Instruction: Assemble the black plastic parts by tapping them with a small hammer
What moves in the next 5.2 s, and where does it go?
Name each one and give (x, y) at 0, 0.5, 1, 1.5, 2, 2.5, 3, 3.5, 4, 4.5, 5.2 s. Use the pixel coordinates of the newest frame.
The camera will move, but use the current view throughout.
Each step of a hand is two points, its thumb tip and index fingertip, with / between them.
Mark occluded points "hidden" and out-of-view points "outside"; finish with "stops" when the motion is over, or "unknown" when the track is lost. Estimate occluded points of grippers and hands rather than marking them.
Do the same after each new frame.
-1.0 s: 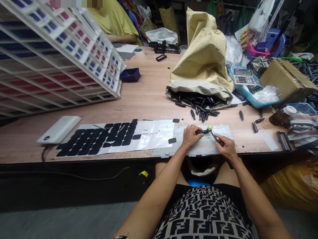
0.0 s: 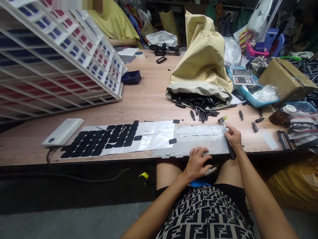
small hammer with yellow tip: (228, 135) (227, 136) (228, 136) (222, 141) (217, 143) (226, 137) (229, 134) (229, 134) (228, 134) (228, 135) (226, 138)
black plastic part: (192, 116) (192, 114) (204, 133) (204, 132) (202, 132) (203, 132) (204, 133) hidden hidden hidden hidden
black plastic part: (200, 116) (200, 116) (200, 116) (200, 116) (200, 116) (200, 116) (200, 116) (200, 116) (200, 117) (197, 122) (205, 132)
left hand: (210, 164)/(211, 158) (194, 115)/(192, 116) (203, 135)/(202, 133) (203, 134)/(202, 132) (203, 134)/(203, 132) (203, 134)/(202, 132) (204, 134)/(202, 133) (209, 166)/(210, 161) (199, 118)/(199, 121) (198, 125)/(196, 125) (203, 134)/(204, 131)
right hand: (225, 133)/(224, 127) (226, 133)/(224, 127) (225, 133)/(224, 127) (219, 139)/(217, 131) (215, 143)/(211, 134) (224, 135)/(222, 128) (227, 131)/(226, 125) (228, 131)/(226, 125) (228, 132)/(226, 126) (227, 132)/(225, 126) (223, 136)/(221, 129)

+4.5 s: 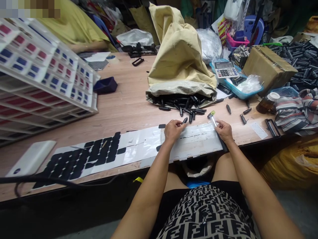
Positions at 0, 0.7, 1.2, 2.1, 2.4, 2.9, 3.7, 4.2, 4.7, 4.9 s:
small hammer with yellow tip: (218, 130) (215, 134) (207, 141) (218, 129) (218, 130) (218, 130) (218, 130) (219, 130) (207, 140) (206, 141)
black plastic part: (184, 121) (194, 131) (192, 131) (194, 131) (199, 146) hidden hidden hidden hidden hidden
black plastic part: (181, 112) (181, 112) (181, 112) (181, 112) (181, 112) (181, 112) (179, 118) (194, 132) (191, 132) (190, 132)
left hand: (185, 125)/(184, 125) (192, 134)/(193, 130) (193, 133)/(193, 130) (193, 134)/(193, 131) (198, 148)/(198, 145) (202, 165)/(201, 161) (179, 121)/(178, 122) (191, 135)/(191, 132) stops
right hand: (216, 127)/(214, 121) (212, 133)/(209, 126) (205, 142)/(200, 134) (216, 127)/(214, 121) (216, 128)/(214, 122) (216, 128)/(214, 122) (216, 128)/(214, 122) (216, 128)/(214, 122) (204, 141)/(200, 133) (204, 141)/(199, 134)

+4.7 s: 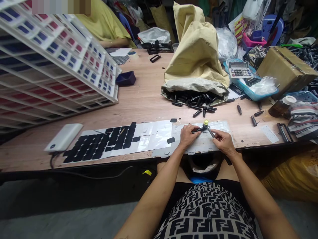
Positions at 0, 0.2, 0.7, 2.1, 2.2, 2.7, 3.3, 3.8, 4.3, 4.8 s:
small hammer with yellow tip: (216, 139) (215, 139) (213, 141) (226, 130) (225, 130) (225, 130) (226, 130) (215, 139) (214, 139) (223, 133)
black plastic part: (197, 114) (197, 114) (197, 114) (197, 114) (197, 114) (198, 113) (203, 129) (199, 129) (199, 129) (202, 129)
left hand: (199, 132)/(199, 129) (199, 132)/(199, 129) (200, 132)/(199, 129) (203, 156)/(205, 152) (203, 158)/(206, 153) (197, 116)/(195, 115) (200, 131)/(200, 129) stops
right hand: (213, 139)/(209, 131) (213, 139)/(209, 132) (211, 141)/(206, 133) (224, 127)/(222, 122) (224, 128)/(222, 122) (224, 128)/(222, 122) (224, 128)/(222, 122) (213, 139)/(208, 132) (213, 139)/(208, 131) (221, 132)/(218, 124)

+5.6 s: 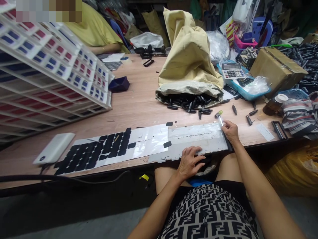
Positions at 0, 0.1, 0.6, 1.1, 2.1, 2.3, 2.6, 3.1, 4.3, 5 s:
small hammer with yellow tip: (225, 129) (224, 129) (224, 130) (224, 130) (212, 141) (213, 140) (221, 134) (226, 130) stops
black plastic part: (190, 107) (190, 107) (189, 107) (197, 130) (195, 132) (196, 131) (198, 131) (199, 135) hidden hidden
black plastic part: hidden hidden (190, 111) (190, 111) (190, 111) (190, 111) (190, 111) (190, 111) (192, 113) (196, 134)
left hand: (204, 164)/(205, 158) (205, 163)/(204, 155) (191, 109)/(188, 109) (195, 131)/(195, 129) (197, 133)/(198, 131) (197, 133)/(198, 131) (197, 133)/(198, 131) (197, 136)/(198, 134) (193, 115)/(193, 111) (197, 137)/(197, 132)
right hand: (223, 127)/(221, 121) (223, 127)/(220, 121) (222, 127)/(220, 121) (222, 127)/(220, 121) (210, 142)/(204, 135) (211, 141)/(205, 134) (218, 134)/(215, 127) (224, 128)/(222, 122) stops

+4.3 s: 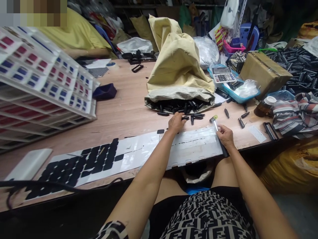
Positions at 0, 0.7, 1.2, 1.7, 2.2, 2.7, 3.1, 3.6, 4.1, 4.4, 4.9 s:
small hammer with yellow tip: (219, 134) (219, 134) (207, 146) (205, 146) (216, 135) (221, 133) (220, 132) (220, 133) (220, 133) (220, 133) (205, 147)
black plastic part: (184, 118) (189, 140) (190, 138) (190, 137) (190, 137) (195, 152) hidden hidden hidden hidden hidden
black plastic part: (192, 120) (192, 120) (192, 120) (192, 120) (192, 120) (192, 120) (192, 120) (190, 119) (191, 140) (190, 138) (188, 137)
left hand: (185, 120)/(185, 116) (190, 142)/(190, 138) (190, 139)/(190, 135) (190, 138)/(191, 135) (190, 138)/(191, 135) (195, 154)/(195, 150) (200, 163)/(198, 156) (191, 121)/(189, 122) (189, 141)/(189, 139) stops
right hand: (218, 132)/(215, 126) (218, 132)/(216, 125) (205, 146)/(200, 138) (202, 147)/(197, 140) (215, 134)/(212, 127) (219, 129)/(217, 124) (219, 130)/(217, 124) (219, 130)/(217, 124) (219, 130)/(217, 124) (218, 131)/(216, 125) (203, 147)/(199, 139)

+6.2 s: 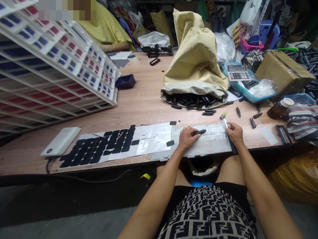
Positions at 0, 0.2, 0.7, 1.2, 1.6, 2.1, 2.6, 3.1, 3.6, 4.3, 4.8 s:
small hammer with yellow tip: (228, 131) (229, 131) (229, 132) (229, 132) (228, 133) (229, 132) (216, 141) (212, 142) (221, 136) (227, 131) (227, 132)
black plastic part: (208, 114) (208, 114) (208, 114) (208, 115) (208, 118) (200, 132) (200, 132) (199, 131) (201, 131) (203, 141) hidden
left hand: (199, 134)/(199, 132) (200, 137)/(199, 135) (205, 162)/(206, 155) (207, 118)/(206, 114) (207, 121)/(207, 119) (200, 134)/(199, 131) (199, 134)/(200, 130) (200, 133)/(200, 130) (199, 133)/(200, 130) (202, 143)/(203, 139) (208, 159)/(209, 152)
right hand: (227, 129)/(225, 123) (227, 129)/(226, 123) (228, 130)/(226, 123) (228, 130)/(225, 124) (227, 130)/(225, 124) (228, 130)/(226, 123) (213, 141)/(210, 133) (211, 143)/(206, 135) (219, 135)/(216, 128) (226, 128)/(225, 123) (226, 129)/(224, 123)

